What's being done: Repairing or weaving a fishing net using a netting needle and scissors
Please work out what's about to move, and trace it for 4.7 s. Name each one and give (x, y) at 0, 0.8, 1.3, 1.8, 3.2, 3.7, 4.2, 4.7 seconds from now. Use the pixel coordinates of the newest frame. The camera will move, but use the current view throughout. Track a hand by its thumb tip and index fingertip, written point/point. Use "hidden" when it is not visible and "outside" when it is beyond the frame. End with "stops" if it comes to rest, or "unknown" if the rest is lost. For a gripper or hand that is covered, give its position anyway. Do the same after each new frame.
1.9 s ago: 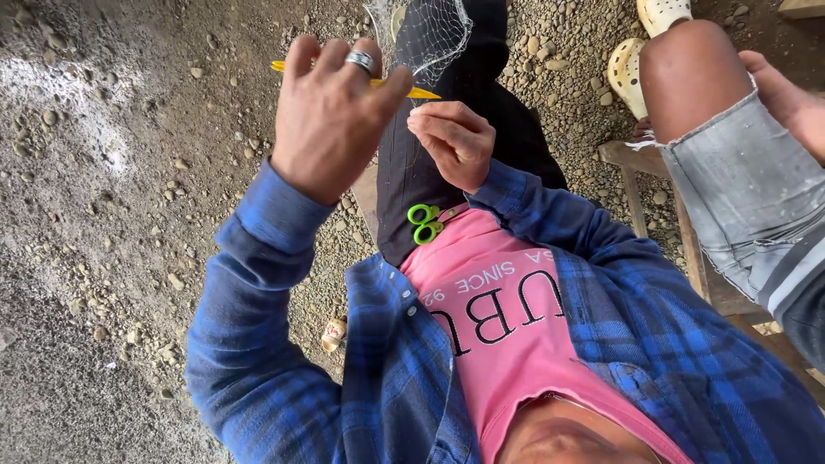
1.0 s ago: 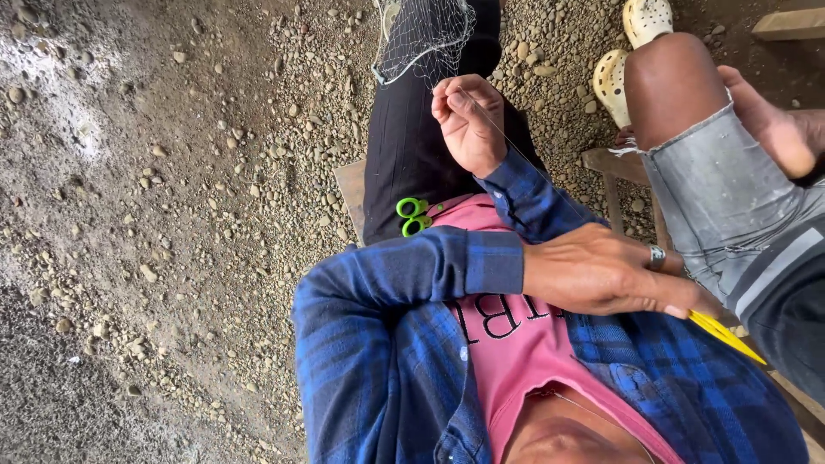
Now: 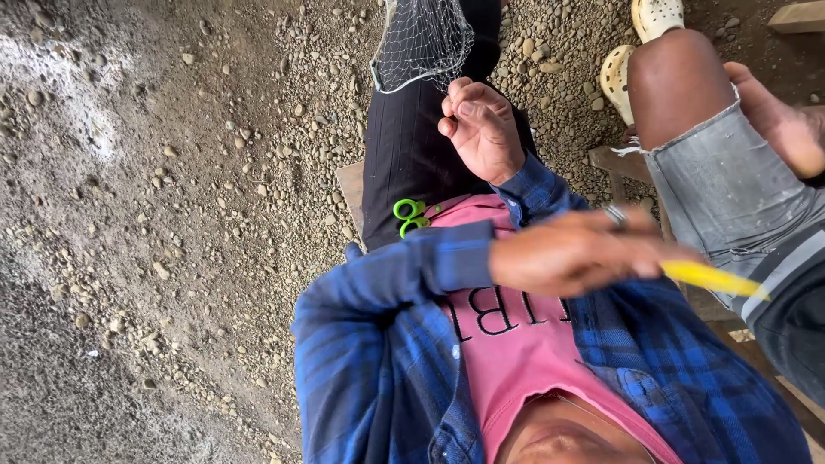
yellow netting needle: (683, 272) (408, 122) (433, 98) (467, 59) (362, 129) (440, 182) (377, 200) (450, 247)
white mesh fishing net: (424, 44) (422, 42) (423, 38) (413, 13) (408, 42) stops
left hand: (626, 259)/(672, 244) (387, 136)/(405, 119) (415, 114)/(441, 88) (460, 73)/(449, 69) (382, 133)/(396, 116) (470, 196)/(477, 193) (381, 225)/(378, 192) (463, 258)/(479, 226)
right hand: (461, 109)/(463, 106) (448, 105)/(448, 106) (452, 94)/(452, 99) (427, 110)/(439, 120) (435, 101)/(438, 102) (430, 115)/(433, 117) (434, 106)/(436, 110) (442, 117)/(443, 121)

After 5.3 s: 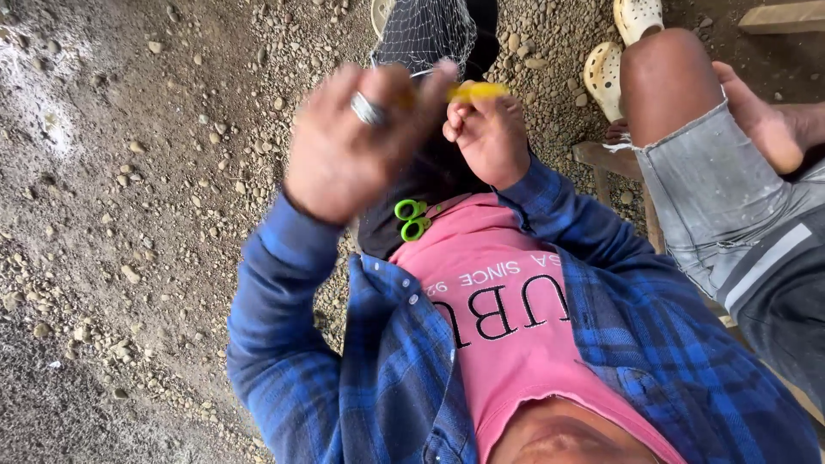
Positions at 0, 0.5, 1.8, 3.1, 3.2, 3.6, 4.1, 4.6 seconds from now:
yellow netting needle: (425, 94) (388, 84) (451, 249) (381, 107) (384, 115) (403, 125) (423, 113) (389, 212)
left hand: (418, 112)/(440, 95) (414, 84)/(436, 84) (450, 255)/(475, 226) (381, 99)/(409, 87) (382, 110)/(409, 96) (391, 136)/(409, 111) (448, 132)/(448, 114) (392, 229)/(392, 199)
right hand: (471, 94)/(464, 108) (472, 98)/(465, 116) (441, 135)/(442, 119) (472, 95)/(457, 118) (470, 97)/(456, 119) (465, 100)/(448, 118) (451, 108)/(440, 127) (447, 110)/(430, 113)

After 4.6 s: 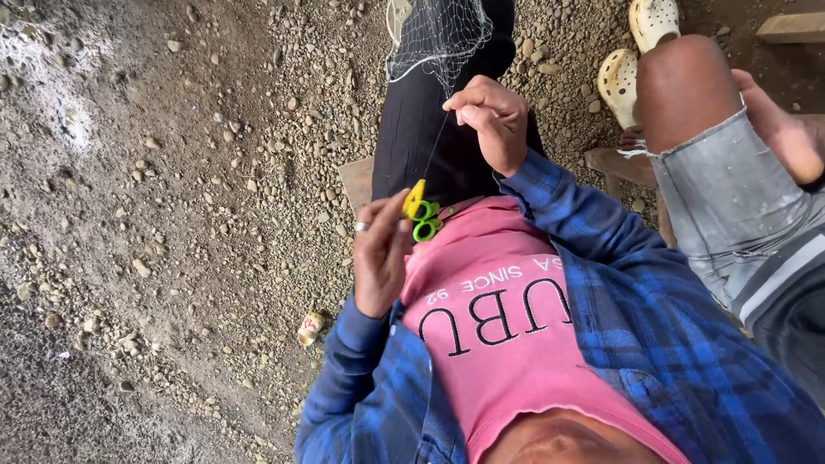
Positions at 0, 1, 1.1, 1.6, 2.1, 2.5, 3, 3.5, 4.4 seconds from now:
yellow netting needle: (405, 209) (426, 242) (425, 252) (392, 329) (411, 215) (421, 205) (424, 209) (427, 204) (453, 197)
white mesh fishing net: (440, 36) (436, 29) (436, 31) (444, 53) (471, 44) (453, 41) (450, 44) (456, 48) (461, 46)
left hand: (407, 225)/(408, 195) (430, 249)/(449, 223) (432, 259)/(452, 233) (387, 337)/(411, 314) (410, 225)/(422, 196) (418, 213)/(429, 189) (423, 215)/(437, 193) (428, 209)/(441, 188) (455, 201)/(472, 181)
right hand: (466, 108)/(448, 111) (506, 48)/(486, 34) (506, 47)/(473, 40) (504, 107)/(486, 86) (526, 84)/(536, 76) (491, 77)/(491, 62) (466, 85)/(455, 72) (464, 95)/(463, 93) (468, 98)/(468, 98)

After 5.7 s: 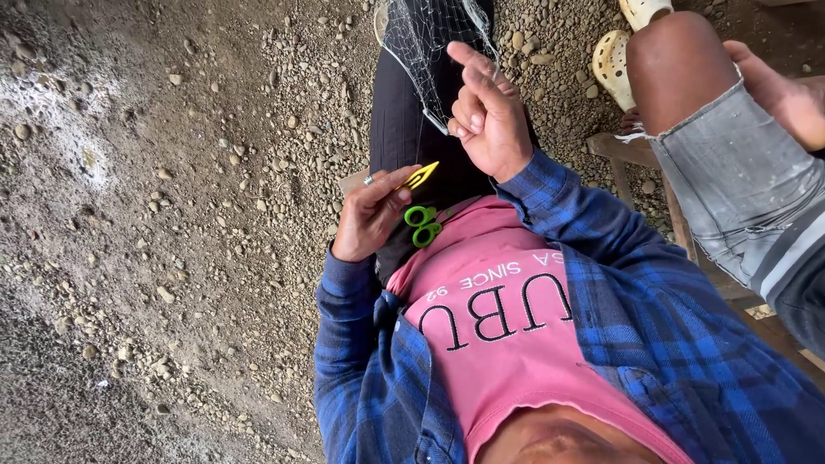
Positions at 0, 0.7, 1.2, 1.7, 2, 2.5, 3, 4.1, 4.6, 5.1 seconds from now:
yellow netting needle: (404, 186) (400, 191) (411, 193) (434, 189) (440, 188) (440, 184) (441, 184) (396, 184) (419, 214) (409, 230)
white mesh fishing net: (433, 41) (432, 36) (423, 45) (417, 51) (415, 52) (413, 51) (411, 53) (430, 43) (430, 32) (429, 35)
left hand: (407, 192)/(416, 168) (401, 199)/(410, 177) (413, 200)/(422, 178) (437, 194)/(450, 172) (442, 193)/(456, 173) (443, 191)/(456, 168) (442, 192)/(456, 169) (399, 155)/(410, 132) (436, 205)/(432, 208) (420, 222)/(431, 208)
right hand: (468, 73)/(454, 52) (468, 61)/(470, 54) (443, 74)/(452, 60) (438, 81)/(448, 34) (435, 83)/(442, 38) (431, 84)/(435, 40) (428, 86)/(433, 45) (469, 56)/(465, 50) (464, 46)/(466, 38) (467, 38)/(468, 35)

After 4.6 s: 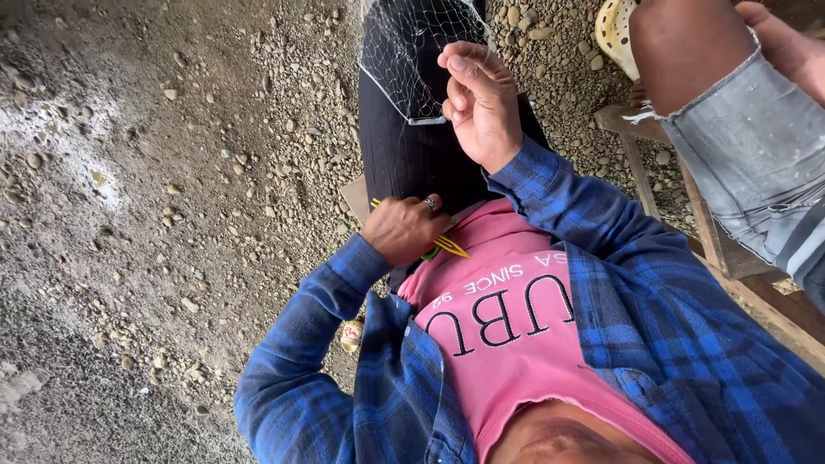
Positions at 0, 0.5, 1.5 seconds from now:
yellow netting needle: (423, 232) (415, 247) (406, 239)
white mesh fishing net: (415, 54) (414, 56) (390, 67)
green-handled scissors: (429, 245) (426, 229) (451, 246)
left hand: (440, 222)/(435, 224) (425, 237)/(435, 222) (443, 257)/(458, 229)
right hand: (452, 65)/(453, 55) (454, 55)/(455, 51) (426, 69)/(421, 51)

